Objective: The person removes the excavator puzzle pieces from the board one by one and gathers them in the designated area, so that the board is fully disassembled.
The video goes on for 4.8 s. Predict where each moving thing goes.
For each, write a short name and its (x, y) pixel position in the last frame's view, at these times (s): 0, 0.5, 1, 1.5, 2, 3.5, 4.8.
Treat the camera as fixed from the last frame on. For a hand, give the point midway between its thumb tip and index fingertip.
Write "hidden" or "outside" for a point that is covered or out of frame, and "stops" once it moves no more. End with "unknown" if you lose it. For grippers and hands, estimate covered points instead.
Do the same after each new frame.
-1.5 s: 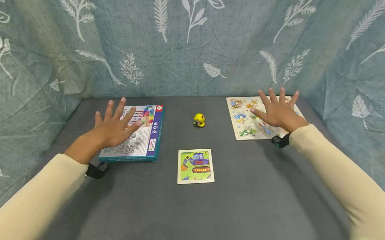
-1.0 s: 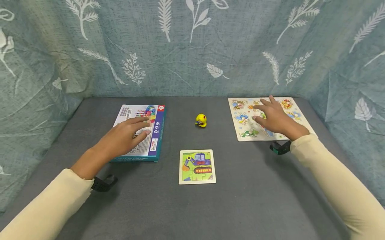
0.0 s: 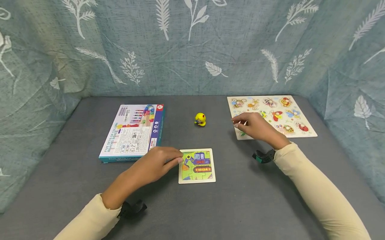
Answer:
left hand: (177, 158) (184, 171) (190, 175) (190, 179) stops
right hand: (225, 123) (213, 127) (202, 135) (193, 142) (187, 149) (178, 151) (178, 151)

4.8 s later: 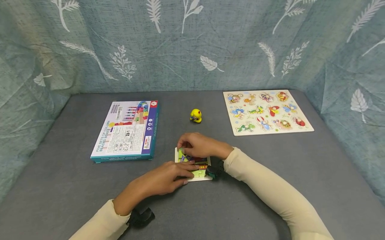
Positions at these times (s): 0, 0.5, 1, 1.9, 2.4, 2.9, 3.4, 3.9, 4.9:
green jigsaw corner piece with excavator arm: (182, 155) (183, 154) (185, 150) (200, 145) (211, 145) (217, 148) (220, 149) stops
right hand: (174, 149) (175, 149) (175, 145) (191, 140) (201, 139) (206, 142) (209, 143) (209, 144) (207, 138)

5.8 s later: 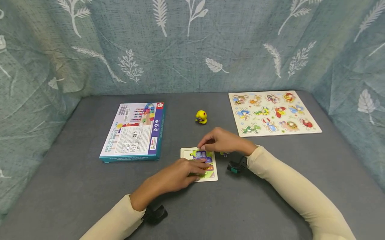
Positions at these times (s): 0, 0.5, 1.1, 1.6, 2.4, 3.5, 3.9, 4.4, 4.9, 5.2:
jigsaw edge piece with blue cab window: (199, 155) (199, 155) (197, 155) (196, 154) (196, 153) (196, 153) (196, 154) (199, 150) (207, 148) (211, 148)
right hand: (193, 148) (188, 149) (184, 150) (185, 149) (186, 149) (186, 148) (187, 150) (189, 146) (198, 144) (202, 143)

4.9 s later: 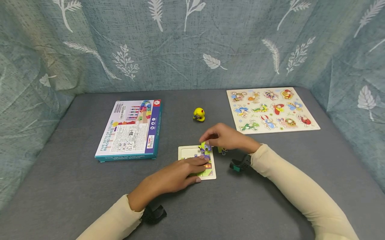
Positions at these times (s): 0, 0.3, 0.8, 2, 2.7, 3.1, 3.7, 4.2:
jigsaw edge piece with blue cab window: (205, 147) (209, 147) (217, 146) (235, 147) stops
right hand: (196, 142) (200, 141) (207, 141) (224, 143) (227, 142) (227, 141) (213, 141) (204, 143)

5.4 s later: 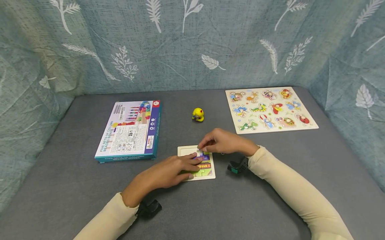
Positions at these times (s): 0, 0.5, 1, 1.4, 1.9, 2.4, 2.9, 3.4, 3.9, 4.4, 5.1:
green and purple jigsaw corner piece: (205, 153) (205, 153) (205, 153) (205, 153) (205, 153) (203, 152) (203, 151) (204, 151) (204, 152) (204, 152) (216, 148)
right hand: (193, 149) (193, 150) (191, 150) (190, 149) (189, 150) (191, 149) (193, 146) (193, 145) (195, 147) (193, 147) (204, 142)

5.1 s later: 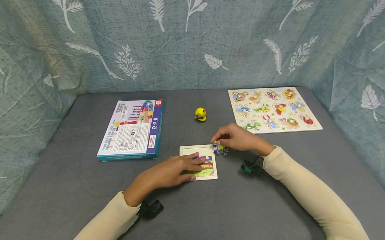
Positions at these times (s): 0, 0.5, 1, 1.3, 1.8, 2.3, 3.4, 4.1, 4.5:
green and purple jigsaw corner piece: (218, 148) (227, 146) (235, 145) (241, 147) (249, 147) (251, 146) (251, 149) hidden hidden
right hand: (206, 142) (216, 140) (224, 141) (228, 142) (236, 142) (238, 141) (222, 137) (210, 140) (205, 143)

